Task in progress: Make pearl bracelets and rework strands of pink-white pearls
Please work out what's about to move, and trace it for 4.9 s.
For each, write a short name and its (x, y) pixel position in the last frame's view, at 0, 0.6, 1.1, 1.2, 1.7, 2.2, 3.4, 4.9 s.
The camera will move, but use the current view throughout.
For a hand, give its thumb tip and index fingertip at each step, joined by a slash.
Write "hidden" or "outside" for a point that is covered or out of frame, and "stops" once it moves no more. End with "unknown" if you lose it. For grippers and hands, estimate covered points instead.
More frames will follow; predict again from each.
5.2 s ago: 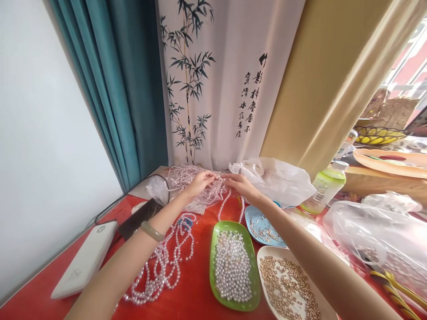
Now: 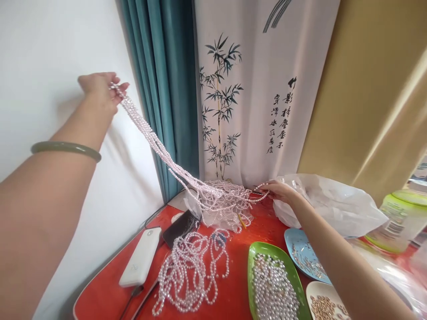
bunch of pink-white pearl strands: (197, 182) (197, 168) (204, 165) (204, 165) (203, 190) (211, 209) (223, 208) (245, 203)
left hand: (112, 79)/(114, 75) (114, 43)/(119, 32) (92, 75)/(95, 73) (86, 91)/(91, 85) (126, 116)/(126, 115) (155, 173)/(157, 173) (217, 194)/(216, 192) (264, 210)/(273, 208)
right hand: (258, 189)/(256, 190) (224, 197)/(225, 191) (250, 186)/(258, 185) (252, 180)/(258, 186) (257, 187)/(263, 193) (250, 201)/(253, 202) (254, 195)/(251, 195) (282, 204)/(273, 206)

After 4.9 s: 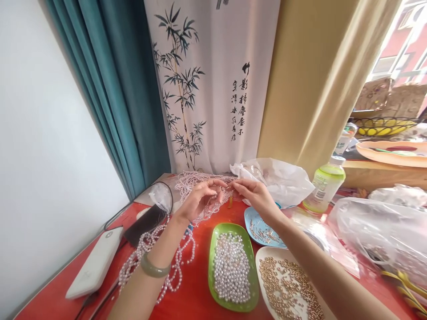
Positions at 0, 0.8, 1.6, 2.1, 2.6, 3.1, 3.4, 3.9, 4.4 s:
single pink-white pearl strand: (223, 192) (238, 203) (236, 205) (235, 208) (233, 213) (228, 212) (223, 210) stops
left hand: (217, 192)/(225, 188) (240, 209)/(234, 198) (240, 210)/(234, 188) (232, 205)/(235, 198) (231, 204)/(236, 203) (228, 197)/(225, 206) (218, 192)/(216, 202) (219, 190)/(218, 200) (218, 189)/(215, 197)
right hand: (232, 184)/(227, 188) (254, 188)/(248, 191) (244, 195)/(239, 193) (244, 207)/(238, 195) (241, 206)/(237, 196) (243, 198)/(239, 189) (239, 205)/(235, 194) (239, 202)/(233, 195) (236, 205)/(233, 211)

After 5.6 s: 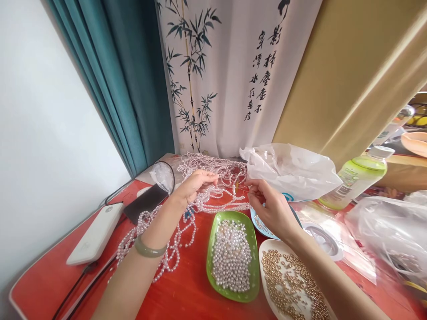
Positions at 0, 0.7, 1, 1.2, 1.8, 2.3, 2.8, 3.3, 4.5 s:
single pink-white pearl strand: (227, 193) (223, 201) (224, 205) (224, 205) (225, 207) (223, 202) (226, 210) (227, 213) (229, 207)
yellow-handled pliers: hidden outside outside outside hidden (258, 240) (257, 234) (258, 226) (262, 227)
left hand: (221, 176)/(215, 186) (222, 179)/(221, 184) (224, 182)/(222, 186) (224, 183)/(222, 187) (228, 188)/(226, 193) (230, 193)/(230, 193) (235, 201)/(238, 201) (235, 209)/(241, 210) (222, 197)/(223, 200)
right hand: (253, 195)/(246, 188) outside/(422, 264) outside outside outside (274, 240)/(263, 243) (268, 232)/(260, 236) (272, 226)/(262, 228) (275, 220)/(276, 235)

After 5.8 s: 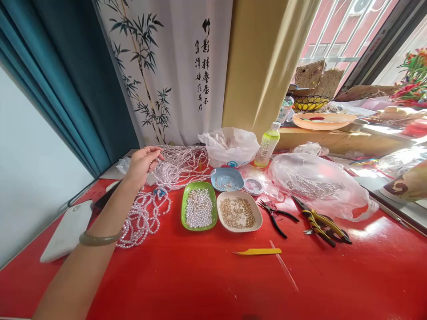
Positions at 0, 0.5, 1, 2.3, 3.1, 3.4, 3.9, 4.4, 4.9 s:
single pink-white pearl strand: (167, 174) (169, 177) (194, 172) (197, 167) (189, 172) (181, 172) (181, 175) (184, 172) (186, 173)
left hand: (161, 152)/(161, 150) (163, 151)/(164, 150) (199, 165)/(200, 160) (185, 170)/(188, 172) (190, 169)/(193, 167) (186, 169)/(187, 165) (183, 167)/(186, 169) (188, 162)/(191, 166) (190, 159)/(186, 171)

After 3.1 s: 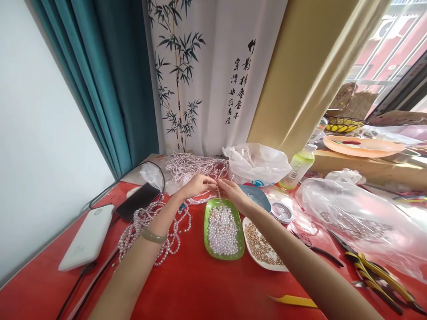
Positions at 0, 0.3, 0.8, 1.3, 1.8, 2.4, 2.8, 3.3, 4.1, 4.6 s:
single pink-white pearl strand: (216, 190) (209, 190) (208, 193) (212, 191) (215, 192) (214, 193) (213, 194) (207, 194) (209, 194) (220, 195)
left hand: (218, 187)/(220, 185) (213, 186)/(214, 182) (210, 184)/(213, 186) (217, 180)/(218, 184) (221, 178)/(214, 189) (217, 173)/(210, 186) (208, 166)/(204, 178) (182, 156)/(182, 166) (201, 159)/(196, 172) (222, 176)/(212, 189)
right hand: (218, 179)/(214, 185) (210, 179)/(214, 191) (211, 185)/(215, 195) (218, 182)/(220, 193) (220, 181)/(221, 193) (222, 187)/(225, 202) (221, 194)/(226, 209) (222, 203)/(229, 217) (229, 206)/(222, 206) (235, 192)/(231, 192)

